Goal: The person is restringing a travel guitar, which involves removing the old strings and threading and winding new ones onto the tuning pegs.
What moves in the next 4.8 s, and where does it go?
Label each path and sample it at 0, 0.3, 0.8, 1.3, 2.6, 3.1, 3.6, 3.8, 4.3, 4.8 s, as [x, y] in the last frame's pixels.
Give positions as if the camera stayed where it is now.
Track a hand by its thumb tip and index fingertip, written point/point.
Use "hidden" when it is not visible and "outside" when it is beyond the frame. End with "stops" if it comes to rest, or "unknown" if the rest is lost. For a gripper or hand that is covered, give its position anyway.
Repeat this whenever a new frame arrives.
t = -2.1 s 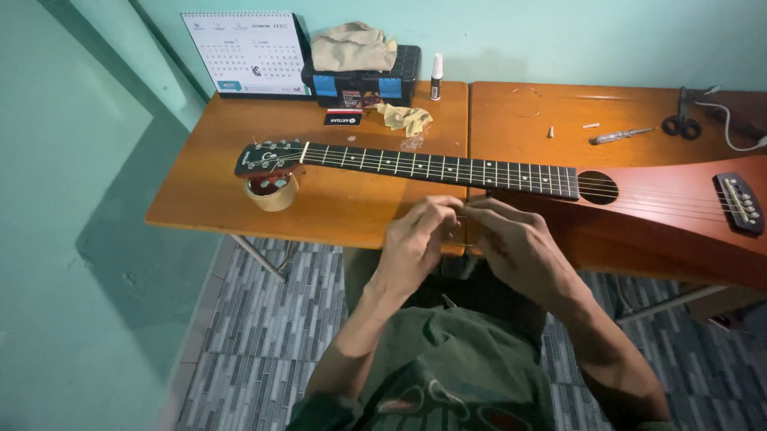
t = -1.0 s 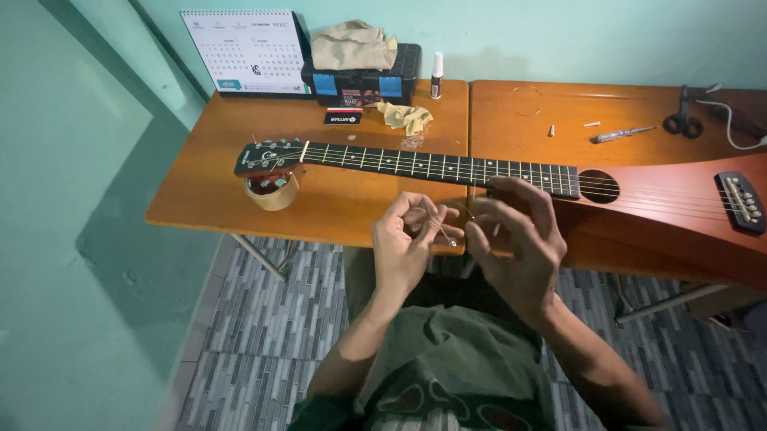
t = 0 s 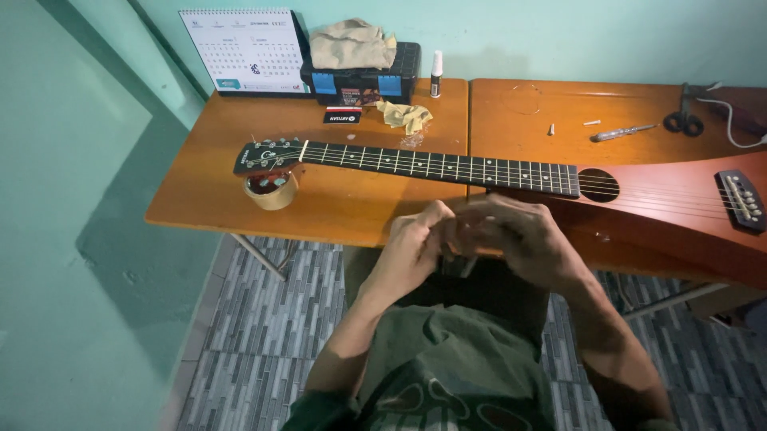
thin metal guitar string: [455, 227] [451, 227] [457, 219] [458, 223] [462, 220] [460, 224] [461, 213] [458, 219] [455, 210] [455, 212]
left hand: [441, 224]/[456, 236] [437, 218]/[448, 225] [426, 205]/[429, 214] [435, 203]/[429, 216] [453, 219]/[451, 205] [449, 229]/[465, 211] [435, 201]/[451, 231] [437, 199]/[441, 222] [422, 186]/[436, 202] [451, 207]/[450, 188]
right hand: [471, 223]/[463, 237] [461, 240]/[445, 217] [503, 197]/[499, 190] [478, 201]/[467, 185] [479, 218]/[469, 210] [479, 223]/[463, 229] [465, 218]/[463, 216] [471, 219]/[488, 161] [460, 229]/[517, 150] [472, 209]/[459, 198]

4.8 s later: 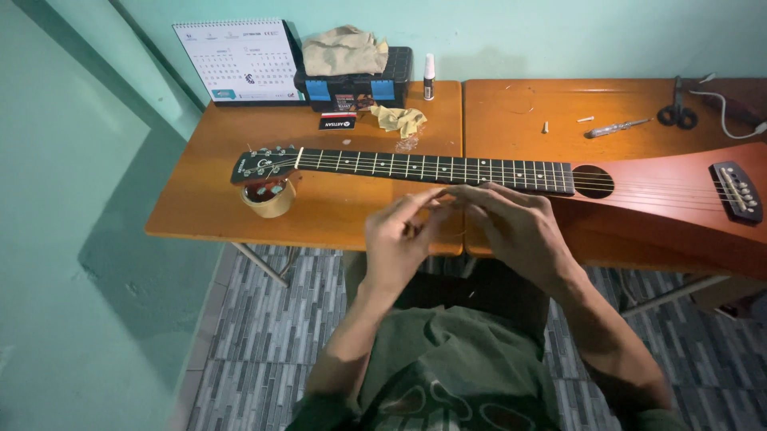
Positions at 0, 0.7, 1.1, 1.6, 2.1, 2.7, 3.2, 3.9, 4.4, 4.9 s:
thin metal guitar string: [448, 213] [452, 219] [451, 221] [461, 205] [448, 195] [437, 190] [460, 205] [454, 214] [447, 219] [445, 211]
left hand: [445, 208]/[443, 189] [440, 224]/[452, 226] [427, 199]/[431, 190] [450, 224]/[456, 212] [426, 188]/[422, 169] [431, 191]/[431, 179] [432, 200]/[452, 195] [446, 213]/[453, 209] [430, 202]/[439, 199] [443, 208]/[444, 197]
right hand: [465, 209]/[451, 199] [474, 212]/[449, 207] [476, 211]/[461, 207] [481, 202]/[471, 189] [467, 182]/[464, 170] [454, 180]/[454, 172] [473, 203]/[459, 221] [464, 203]/[453, 192] [461, 208]/[458, 175] [447, 217]/[444, 179]

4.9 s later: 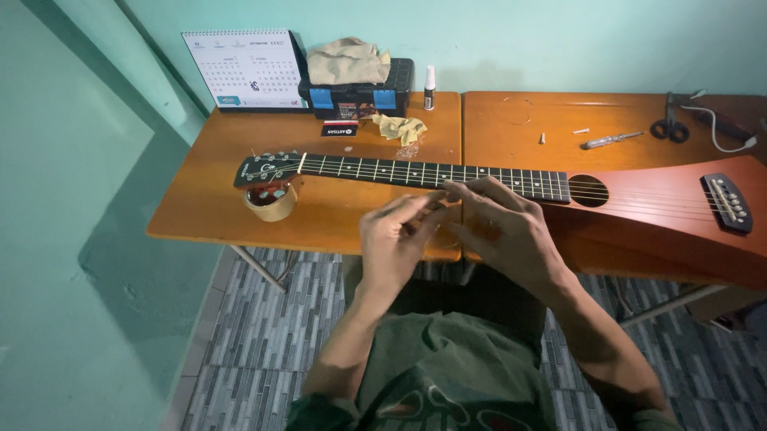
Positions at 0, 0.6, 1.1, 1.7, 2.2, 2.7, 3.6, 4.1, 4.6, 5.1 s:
thin metal guitar string: [446, 215] [442, 211] [443, 211] [454, 216] [455, 230] [445, 234] [458, 227] [451, 227] [482, 239] [455, 218]
left hand: [444, 213]/[445, 202] [436, 209]/[444, 204] [441, 209]/[453, 211] [445, 213]/[453, 208] [432, 214]/[447, 220] [444, 223]/[434, 223] [442, 207]/[447, 214] [470, 251]/[444, 229] [444, 224]/[454, 231] [432, 207]/[431, 226]
right hand: [448, 222]/[445, 185] [446, 240]/[434, 197] [453, 221]/[440, 204] [463, 210]/[480, 155] [452, 214]/[440, 185] [467, 219]/[452, 211] [483, 214]/[467, 209] [482, 218]/[463, 224] [502, 165]/[494, 168] [472, 203]/[456, 195]

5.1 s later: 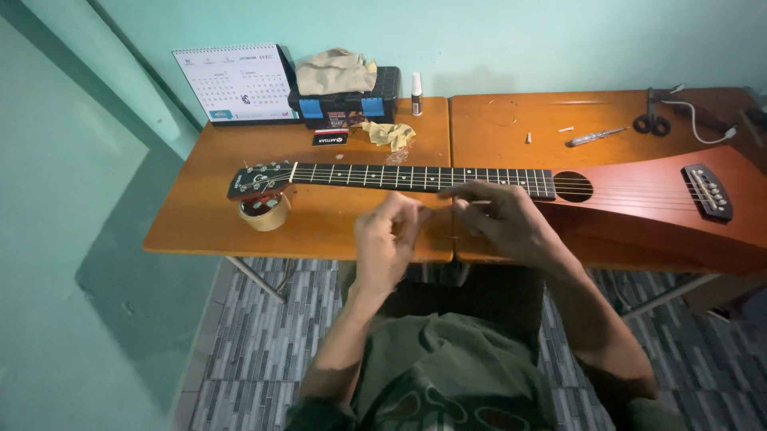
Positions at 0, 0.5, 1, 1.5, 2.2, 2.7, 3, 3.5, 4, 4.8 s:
thin metal guitar string: [441, 218] [436, 225] [446, 234] [431, 263] [441, 215] [447, 168] [450, 175] [449, 202] [458, 208] [490, 186]
left hand: [418, 209]/[418, 228] [434, 229]/[409, 237] [441, 227]/[444, 238] [415, 206]/[414, 230] [402, 202]/[422, 192] [403, 149]/[427, 167] [426, 163]/[445, 179] [430, 192]/[448, 198] [440, 198]/[457, 213] [463, 160]/[473, 186]
right hand: [457, 203]/[441, 196] [451, 222]/[439, 220] [465, 217]/[454, 222] [506, 197]/[495, 217] [468, 208]/[465, 219] [470, 152]/[462, 145] [464, 172]/[453, 161] [456, 211]/[454, 198] [463, 205]/[460, 192] [513, 158]/[508, 161]

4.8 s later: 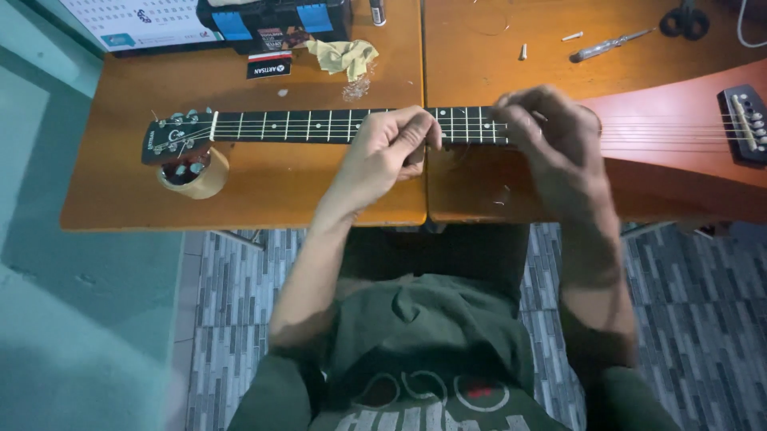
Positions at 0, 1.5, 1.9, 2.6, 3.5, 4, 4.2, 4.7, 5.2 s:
thin metal guitar string: [467, 150] [457, 156] [451, 170] [478, 190] [458, 199] [460, 177] [464, 171] [451, 169] [462, 175]
left hand: [428, 114]/[444, 149] [410, 142]/[436, 143] [402, 157]/[421, 141] [427, 182]/[453, 181] [406, 179]/[429, 184] [406, 175]/[424, 169] [422, 182]/[437, 168] [434, 181]/[456, 162] [440, 181]/[463, 178]
right hand: [502, 106]/[494, 109] [475, 136]/[472, 111] [484, 187]/[483, 171] [512, 157]/[501, 164] [547, 111]/[499, 73] [550, 182]/[548, 182] [515, 169]/[509, 156] [470, 178]/[455, 158] [477, 167]/[496, 101]

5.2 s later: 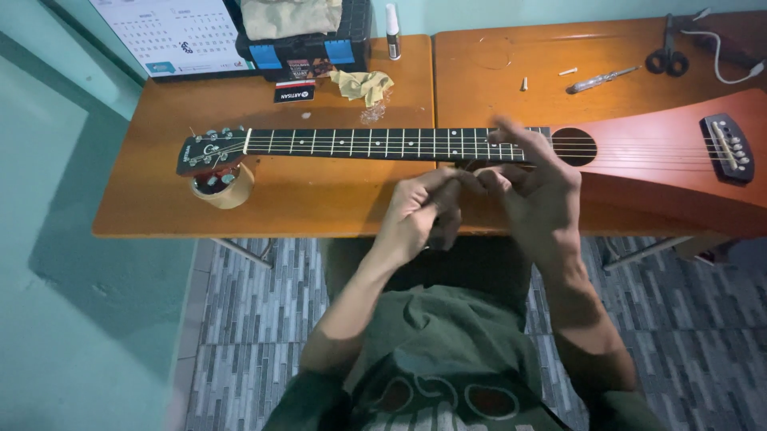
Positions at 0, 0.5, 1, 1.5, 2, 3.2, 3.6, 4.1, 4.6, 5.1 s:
thin metal guitar string: [472, 182] [449, 178] [448, 181] [440, 179] [454, 192] [441, 180] [439, 192] [459, 196] [454, 201] [437, 212]
left hand: [452, 187]/[472, 185] [419, 164]/[432, 179] [427, 182]/[449, 191] [403, 158]/[421, 161] [446, 196]/[453, 223] [412, 173]/[425, 189] [431, 186]/[443, 189] [454, 203]/[454, 230] [433, 212]/[431, 239] [399, 172]/[447, 207]
right hand: [485, 176]/[501, 117] [523, 135]/[528, 141] [463, 177]/[452, 172] [471, 188]/[462, 179] [465, 179]/[497, 101] [470, 173]/[460, 164] [450, 206]/[440, 195] [454, 193]/[458, 177] [471, 209]/[547, 114] [462, 207]/[457, 202]

